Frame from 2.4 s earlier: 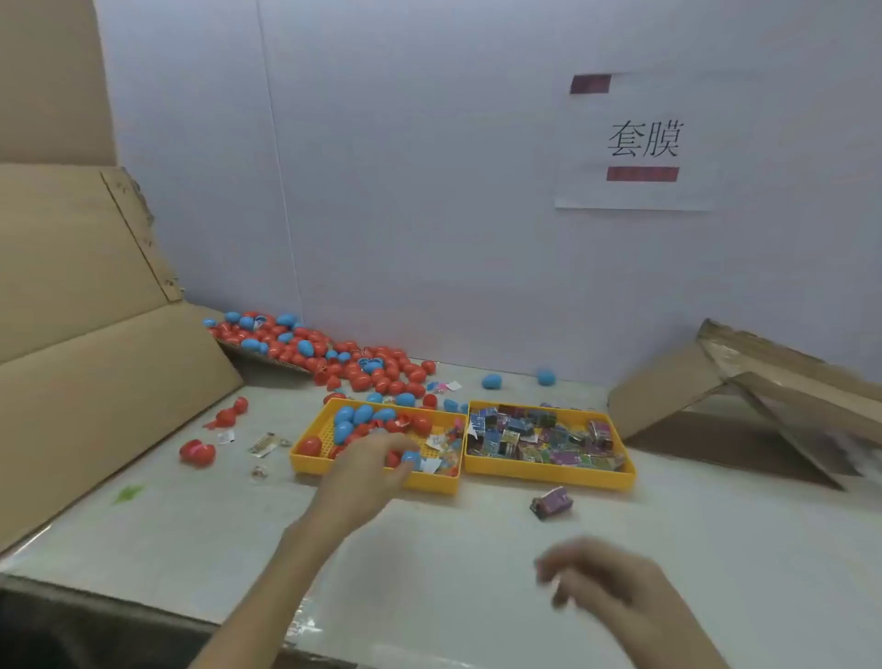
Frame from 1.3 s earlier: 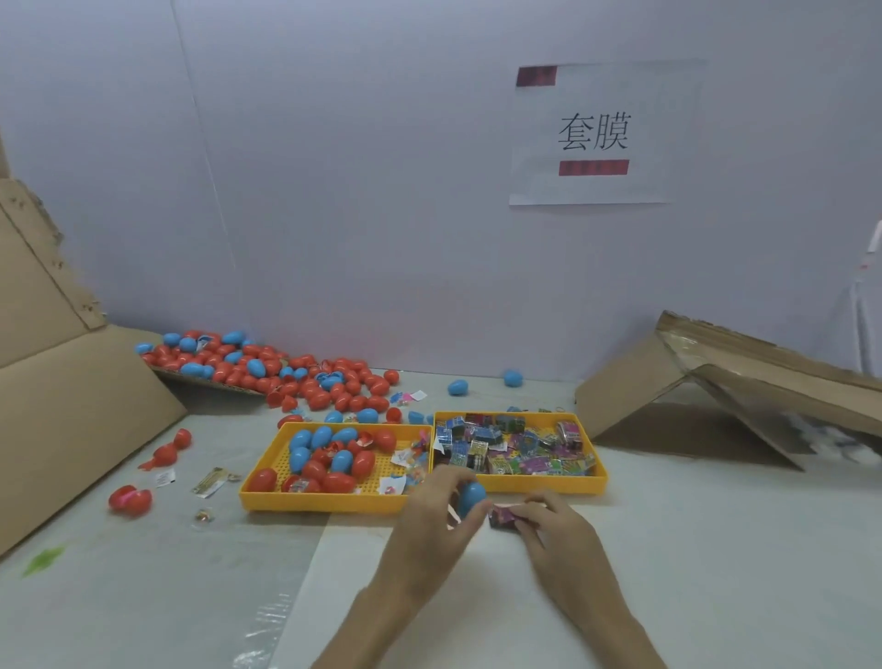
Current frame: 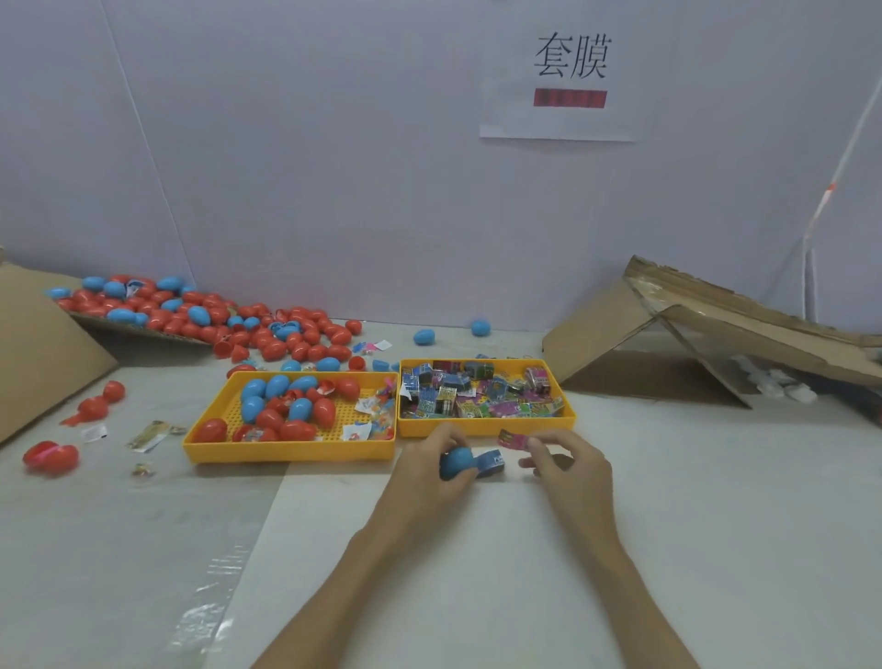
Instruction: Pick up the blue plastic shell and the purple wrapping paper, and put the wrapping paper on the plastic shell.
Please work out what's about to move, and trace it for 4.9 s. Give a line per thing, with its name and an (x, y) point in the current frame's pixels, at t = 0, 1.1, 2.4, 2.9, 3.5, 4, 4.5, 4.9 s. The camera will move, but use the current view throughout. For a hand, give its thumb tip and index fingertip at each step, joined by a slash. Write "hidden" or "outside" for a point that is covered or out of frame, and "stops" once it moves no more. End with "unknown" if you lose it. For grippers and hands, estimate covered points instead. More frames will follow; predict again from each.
blue plastic egg shell: (456, 462) (453, 448) (456, 465) (470, 471) (479, 470) (494, 480) (481, 456) (474, 447)
purple wrapping sleeve: (514, 440) (486, 463) (494, 454) (507, 452) (500, 463) (500, 461) (515, 452) (503, 449)
blue wrapping sleeve: (488, 461) (491, 480) stops
small stack of wrapping sleeves: (489, 465) (492, 484) stops
left hand: (474, 468)/(466, 450) (475, 452)/(487, 445) (486, 459)/(482, 468) (478, 454)/(504, 463) (487, 457)/(500, 458) (495, 466)/(504, 452) (487, 462)/(488, 426) (481, 455)/(478, 421)
right hand: (532, 441)/(528, 442) (490, 465)/(493, 466) (496, 459)/(498, 448) (511, 441)/(513, 445) (502, 457)/(501, 426) (509, 457)/(506, 434) (518, 442)/(521, 430) (514, 443)/(513, 431)

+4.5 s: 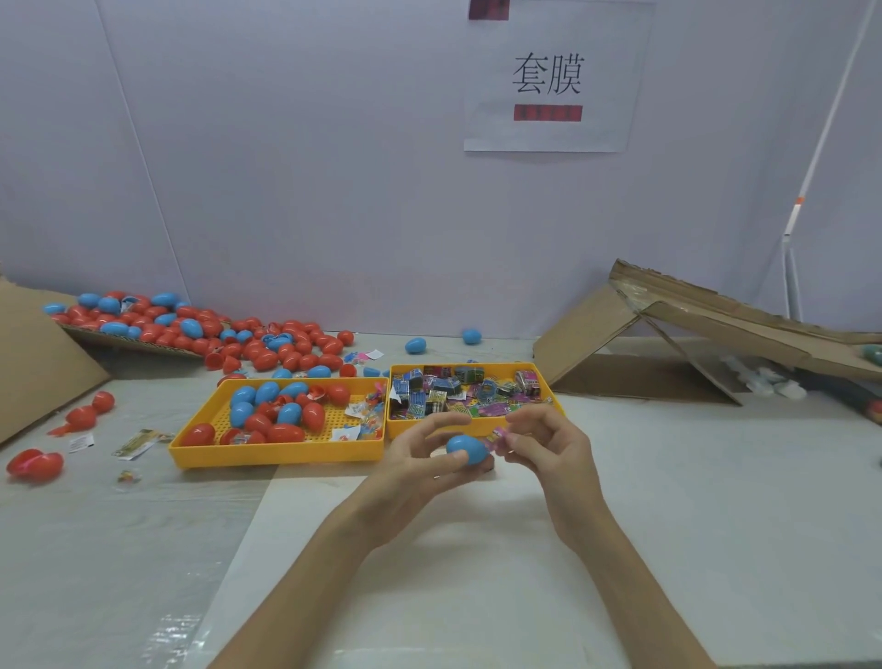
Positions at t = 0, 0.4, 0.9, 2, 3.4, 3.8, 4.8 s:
purple wrapping sleeve: (499, 441) (487, 439) (484, 442) (486, 453) (478, 436) (474, 433) (461, 428)
left hand: (472, 453)/(474, 422) (466, 447)/(464, 416) (472, 457)/(466, 424) (472, 466)/(475, 437) (476, 449)/(467, 425) (466, 444)/(461, 430) (466, 435)/(481, 432)
right hand: (505, 436)/(507, 423) (501, 437)/(499, 424) (491, 436)/(493, 426) (490, 445)/(496, 436) (479, 445)/(477, 435) (479, 442)/(494, 415) (473, 459)/(476, 417)

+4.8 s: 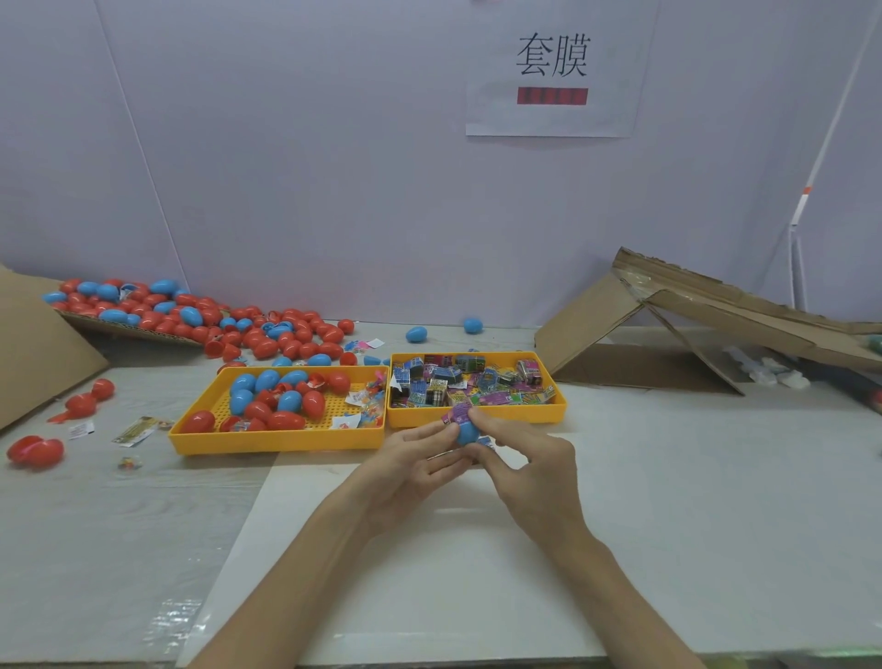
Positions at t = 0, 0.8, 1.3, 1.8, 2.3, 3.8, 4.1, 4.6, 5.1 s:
left hand: (467, 423)/(482, 420) (467, 417)/(485, 418) (467, 423)/(489, 423) (463, 412)/(490, 417) (467, 415)/(491, 420) (453, 408)/(474, 417) (457, 405)/(465, 430) (451, 413)/(470, 412) (450, 407)/(473, 410)

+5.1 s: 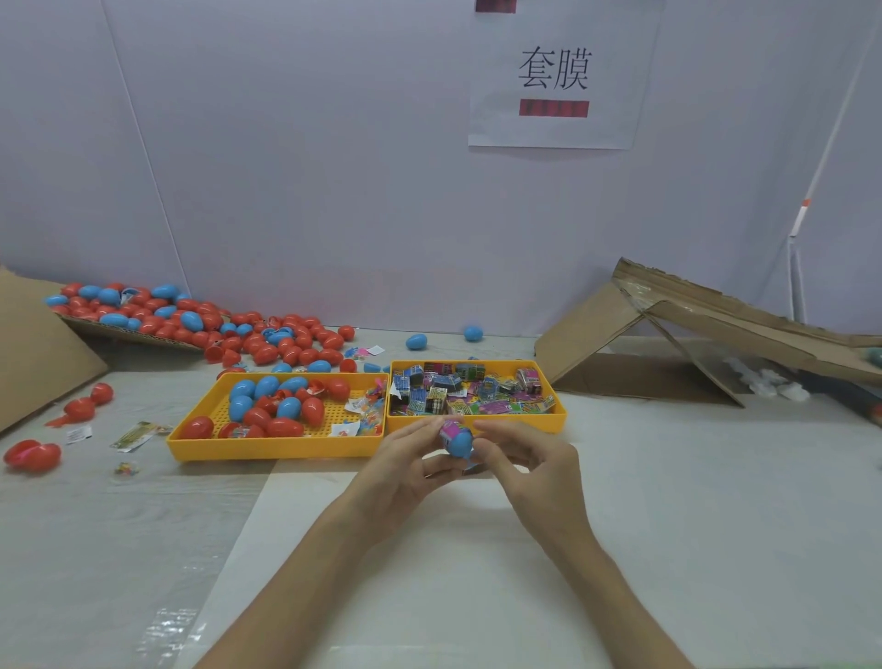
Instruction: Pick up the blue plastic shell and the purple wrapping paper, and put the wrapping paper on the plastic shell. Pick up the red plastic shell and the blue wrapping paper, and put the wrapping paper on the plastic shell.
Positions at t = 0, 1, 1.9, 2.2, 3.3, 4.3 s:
blue plastic egg shell: (459, 441) (464, 459) (459, 439) (460, 448) (484, 403) hidden
purple wrapping sleeve: (453, 433) (462, 452) (460, 439) (465, 451) (485, 404) hidden
left hand: (450, 415)/(473, 419) (459, 426)/(476, 436) (452, 421)/(464, 424) (460, 438)/(453, 444) (447, 433)/(451, 430) (392, 403)/(401, 393)
right hand: (477, 442)/(474, 422) (480, 456)/(481, 459) (467, 448)/(473, 419) (458, 465)/(466, 437) (491, 401)/(489, 393) (504, 421)/(486, 413)

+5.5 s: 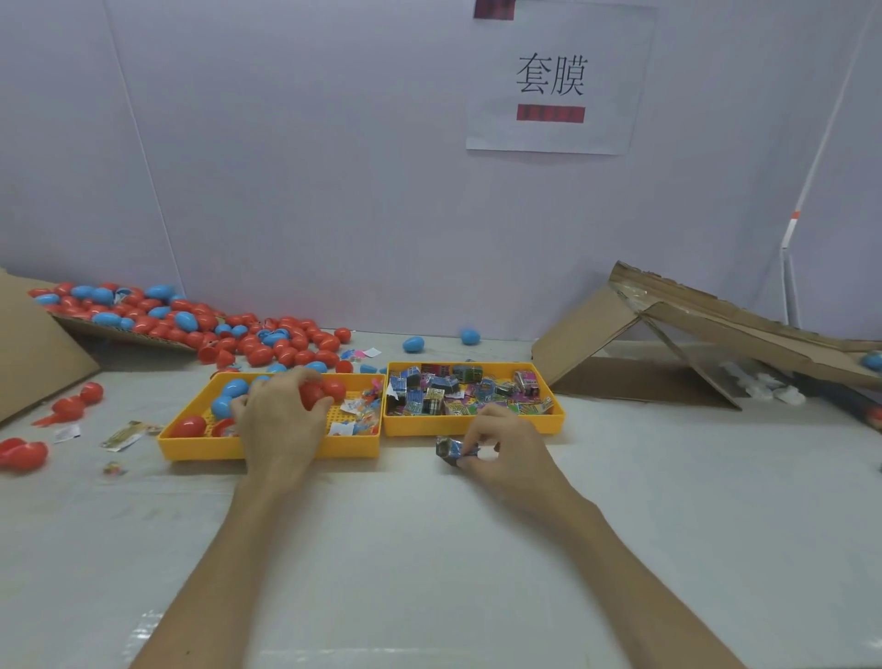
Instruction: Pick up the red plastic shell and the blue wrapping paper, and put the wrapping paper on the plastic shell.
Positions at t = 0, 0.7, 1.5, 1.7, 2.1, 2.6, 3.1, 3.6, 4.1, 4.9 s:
red plastic egg shell: (311, 395) hidden hidden (418, 446) (404, 438) (405, 438) (403, 437) (401, 436) (401, 468) (400, 464)
blue wrapping sleeve: (451, 448) (448, 462) (477, 432) (460, 441) (453, 434) (454, 434) (459, 427) (457, 427) (453, 436) (451, 428)
left hand: (329, 397)/(315, 377) (453, 466)/(448, 447) (456, 468)/(446, 432) (465, 446)/(467, 435) (448, 425)/(452, 439) (449, 417)/(459, 434) (447, 418)/(453, 431) (447, 422)/(450, 429) (447, 432)/(449, 441) (443, 422)/(435, 438)
right hand: (461, 460)/(464, 455) (465, 460)/(454, 458) (493, 429)/(489, 426) (471, 436)/(466, 428) (459, 436)/(462, 409) (461, 426)/(461, 425) (467, 422)/(465, 422) (470, 422)/(466, 422) (461, 429)/(459, 420) (460, 422)/(461, 426)

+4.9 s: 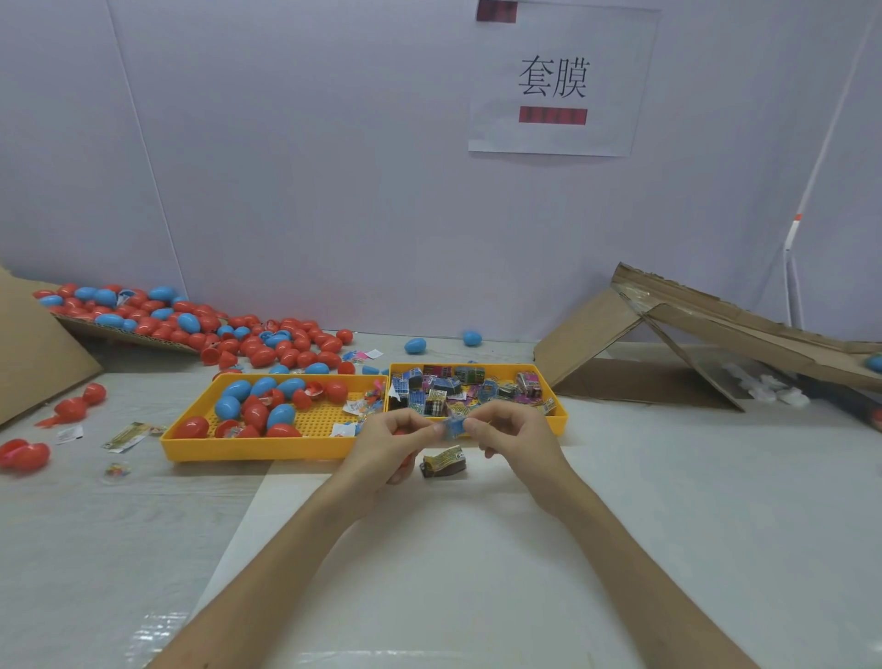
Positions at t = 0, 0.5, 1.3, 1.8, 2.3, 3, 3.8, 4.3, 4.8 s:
red plastic egg shell: (402, 465) (407, 440) (426, 407) (434, 410) (432, 416) (444, 427) stops
blue wrapping sleeve: (453, 429) (448, 426) (470, 408) (468, 403) (455, 412) (463, 419) (460, 427) (461, 428) (458, 418)
left hand: (445, 423)/(437, 439) (441, 432)/(438, 442) (431, 401)/(426, 388) (436, 407)/(437, 387) (447, 421)/(438, 400) (453, 433)/(452, 409) (455, 436)/(452, 410) (454, 440)/(454, 415) (452, 427)/(449, 413)
right hand: (462, 422)/(463, 426) (460, 428)/(452, 420) (486, 414)/(474, 391) (486, 413)/(474, 389) (472, 424)/(460, 400) (466, 423)/(472, 414) (460, 421)/(460, 415) (460, 424)/(459, 421) (457, 419)/(467, 390)

